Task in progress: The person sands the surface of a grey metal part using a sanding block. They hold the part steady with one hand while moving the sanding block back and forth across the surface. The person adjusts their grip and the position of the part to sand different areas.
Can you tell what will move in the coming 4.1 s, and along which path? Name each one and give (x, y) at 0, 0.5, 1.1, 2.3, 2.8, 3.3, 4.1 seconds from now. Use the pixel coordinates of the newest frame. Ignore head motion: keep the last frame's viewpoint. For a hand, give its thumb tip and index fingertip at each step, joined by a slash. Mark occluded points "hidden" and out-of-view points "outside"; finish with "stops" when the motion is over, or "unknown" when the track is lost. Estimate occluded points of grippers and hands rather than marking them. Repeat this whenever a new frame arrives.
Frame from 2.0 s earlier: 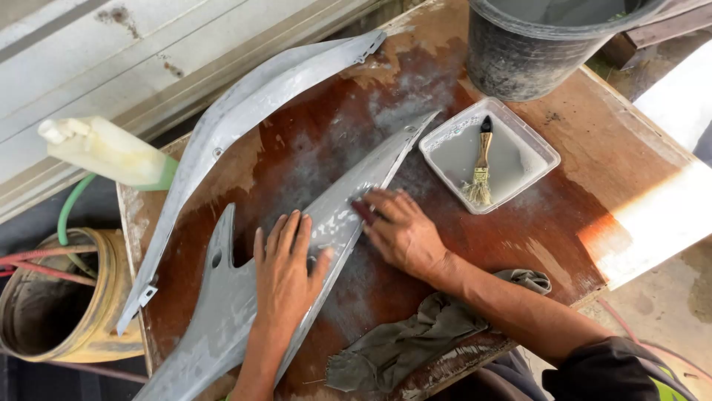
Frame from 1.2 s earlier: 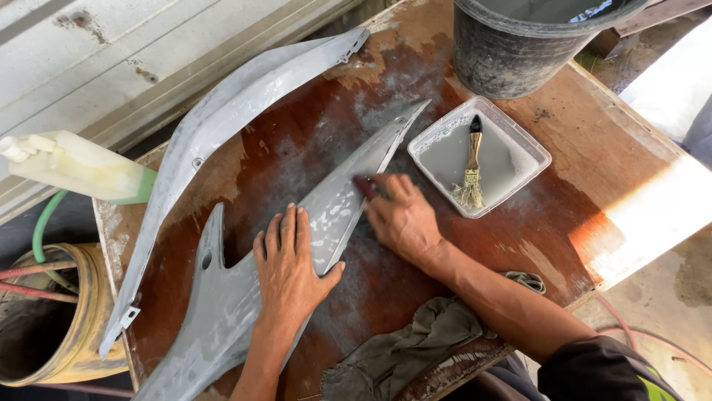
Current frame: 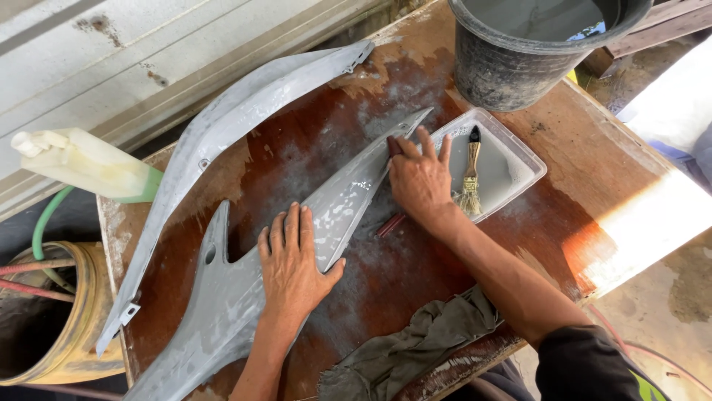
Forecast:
dark red sandpaper piece: (394, 146) (353, 201) (324, 241) (296, 301) (285, 318) (292, 297) (274, 328)
grey forked fairing panel: (256, 277) (256, 276) (224, 293) (215, 304) (213, 304) (217, 301) (206, 310)
left hand: (338, 262)/(305, 209) (338, 259)/(303, 208) (277, 241)/(265, 217) (257, 239)/(255, 220) (251, 238)/(256, 225) (251, 236)/(255, 224) (233, 245)/(240, 228)
right hand: (394, 163)/(399, 167) (356, 219)/(361, 218) (327, 257)/(325, 249) (303, 312)/(293, 304) (292, 326)/(282, 317) (298, 307)/(291, 297) (282, 336)/(271, 329)

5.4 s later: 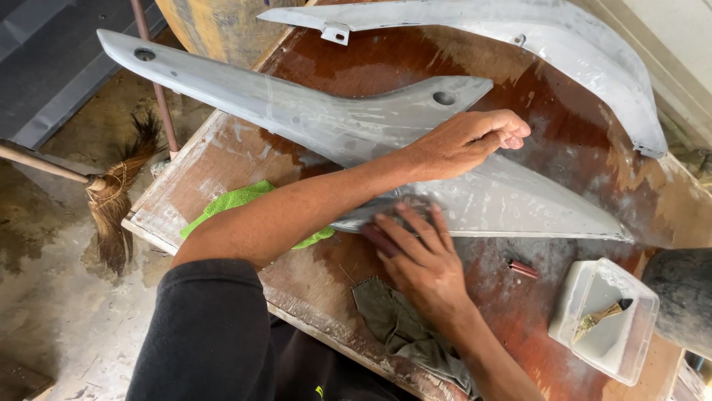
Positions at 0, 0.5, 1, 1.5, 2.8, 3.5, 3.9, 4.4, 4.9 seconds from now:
dark red sandpaper piece: (379, 238) (385, 240) (376, 240) (386, 236) (407, 229) (447, 230) (448, 229) (475, 226) (494, 226)
left hand: (499, 133)/(523, 137) (498, 132)/(520, 138) (497, 134)/(521, 137) (500, 136)/(521, 141) (498, 139)/(521, 143) (499, 140)/(521, 143) (499, 140)/(518, 144) (498, 143)/(519, 145) (483, 143)/(513, 137)
right hand: (378, 243)/(372, 229) (383, 247)/(376, 232) (374, 248)/(369, 234) (384, 243)/(381, 232) (402, 239)/(403, 227) (441, 238)/(442, 223) (441, 237)/(443, 225) (465, 235)/(465, 220) (483, 233)/(487, 221)

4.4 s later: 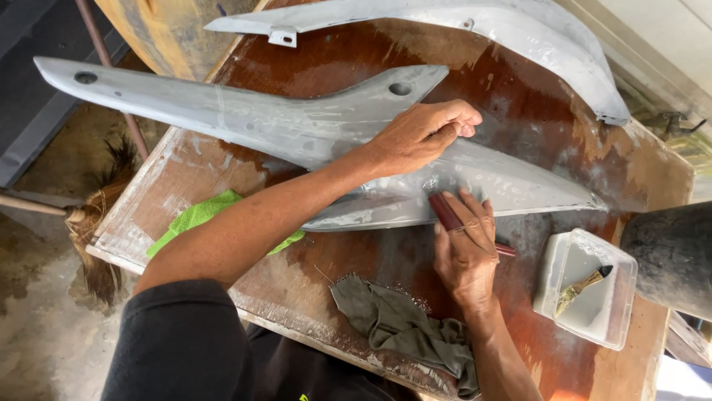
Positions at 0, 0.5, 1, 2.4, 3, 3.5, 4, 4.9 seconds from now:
dark red sandpaper piece: (445, 212) (464, 209) (474, 202) (537, 220) (580, 241) (611, 257) (469, 185) (505, 193)
grey forked fairing panel: (350, 136) (344, 144) (346, 144) (358, 156) (351, 145) (351, 145) (353, 149) (342, 158)
left hand: (454, 127)/(475, 126) (440, 129)/(469, 119) (428, 164)/(437, 126) (493, 231)/(509, 200) (556, 286)/(541, 274) (560, 276)/(560, 253) (417, 139)/(419, 108) (417, 156)/(419, 114)
right hand: (436, 222)/(435, 207) (455, 217)/(457, 205) (465, 210)/(466, 214) (525, 228)/(519, 234) (568, 270)/(572, 264) (606, 264)/(606, 261) (450, 200)/(453, 191) (484, 205)/(499, 183)

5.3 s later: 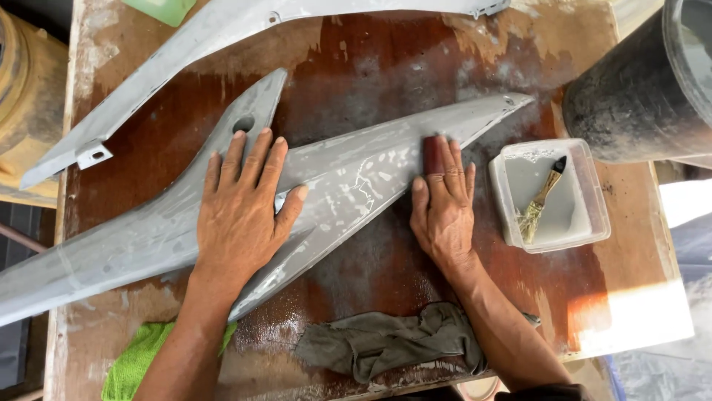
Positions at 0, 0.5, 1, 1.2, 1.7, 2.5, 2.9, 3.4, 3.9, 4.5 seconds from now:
dark red sandpaper piece: (433, 156) (402, 167) (371, 177) (412, 151) (415, 141) (345, 189) (329, 222) (294, 238) (283, 241) (287, 235)
grey forked fairing panel: (245, 209) (242, 210) (245, 211) (248, 210) (251, 208) (252, 204) (254, 204) (248, 202) (239, 203) (237, 195)
left hand: (303, 190)/(277, 142) (306, 189)/(280, 143) (305, 190)/(279, 144) (307, 188)/(279, 143) (307, 191)/(279, 146) (298, 190)/(273, 148) (289, 185)/(274, 144) (251, 173)/(253, 136) (209, 170)/(243, 136) (184, 164)/(228, 130)
right hand: (416, 180)/(418, 173) (385, 196)/(401, 152) (356, 212)/(364, 165) (399, 177)/(412, 137) (409, 166)/(409, 148) (338, 228)/(338, 190) (324, 259)/(314, 211) (306, 251)/(295, 239) (293, 251)/(308, 243) (295, 242)/(310, 231)

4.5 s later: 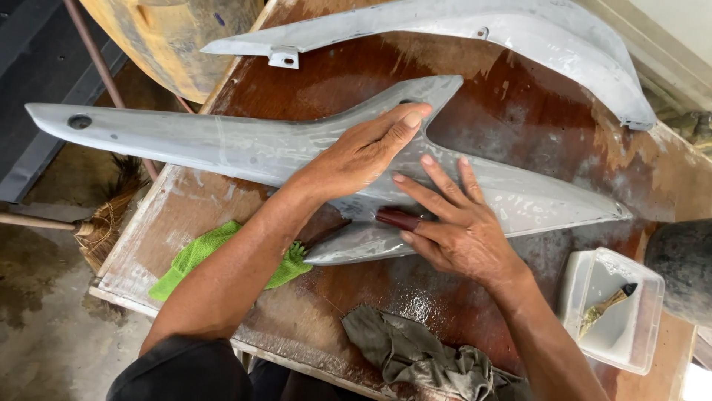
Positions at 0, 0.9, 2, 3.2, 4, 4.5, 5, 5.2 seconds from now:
dark red sandpaper piece: (396, 219) (392, 215) (418, 216) (376, 201) (367, 202) (382, 204) (395, 212) (366, 205)
left hand: (409, 119)/(429, 114) (408, 122)/(428, 115) (402, 126)/(418, 111) (402, 128)/(420, 113) (400, 126)/(420, 114) (393, 123)/(417, 111) (399, 121)/(423, 117) (402, 122)/(427, 116)
right hand: (404, 228)/(415, 228) (399, 224)/(413, 222) (427, 234)/(418, 224) (383, 219)/(399, 219) (374, 217)/(394, 220) (387, 221)/(411, 229) (400, 222)/(397, 214) (370, 214)/(374, 204)

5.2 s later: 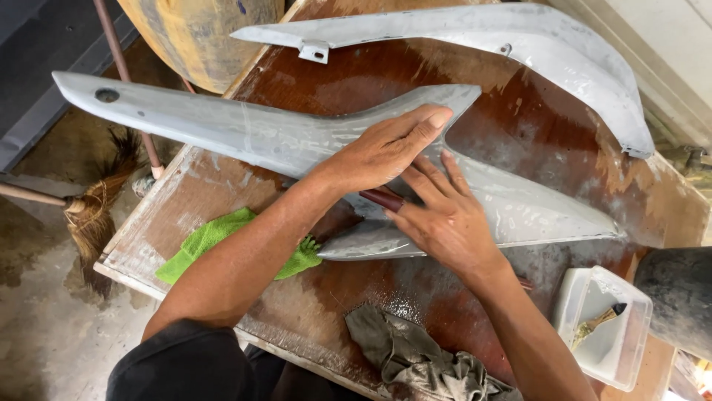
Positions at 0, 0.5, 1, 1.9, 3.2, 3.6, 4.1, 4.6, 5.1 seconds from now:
dark red sandpaper piece: (382, 199) (406, 208) (439, 225) (432, 230) (369, 244) (429, 237) (453, 234) (448, 238) (473, 232)
grey forked fairing panel: (376, 162) (376, 160) (376, 158) (375, 156) (380, 161) (376, 156) (394, 167) (408, 170) (414, 171)
left hand: (434, 118)/(452, 118) (429, 121)/(449, 121) (432, 122)/(452, 120) (445, 152)/(453, 128) (447, 151)/(456, 134) (452, 153)/(457, 142) (450, 179)/(460, 146) (453, 190)/(468, 154) (453, 185)/(464, 159)
right hand: (385, 208)/(390, 200) (409, 219)/(415, 215) (443, 237)/(448, 235) (435, 249)/(451, 267) (366, 253)/(367, 268) (420, 247)/(425, 239) (440, 244)/(445, 230) (441, 247)/(445, 226) (468, 242)/(471, 226)

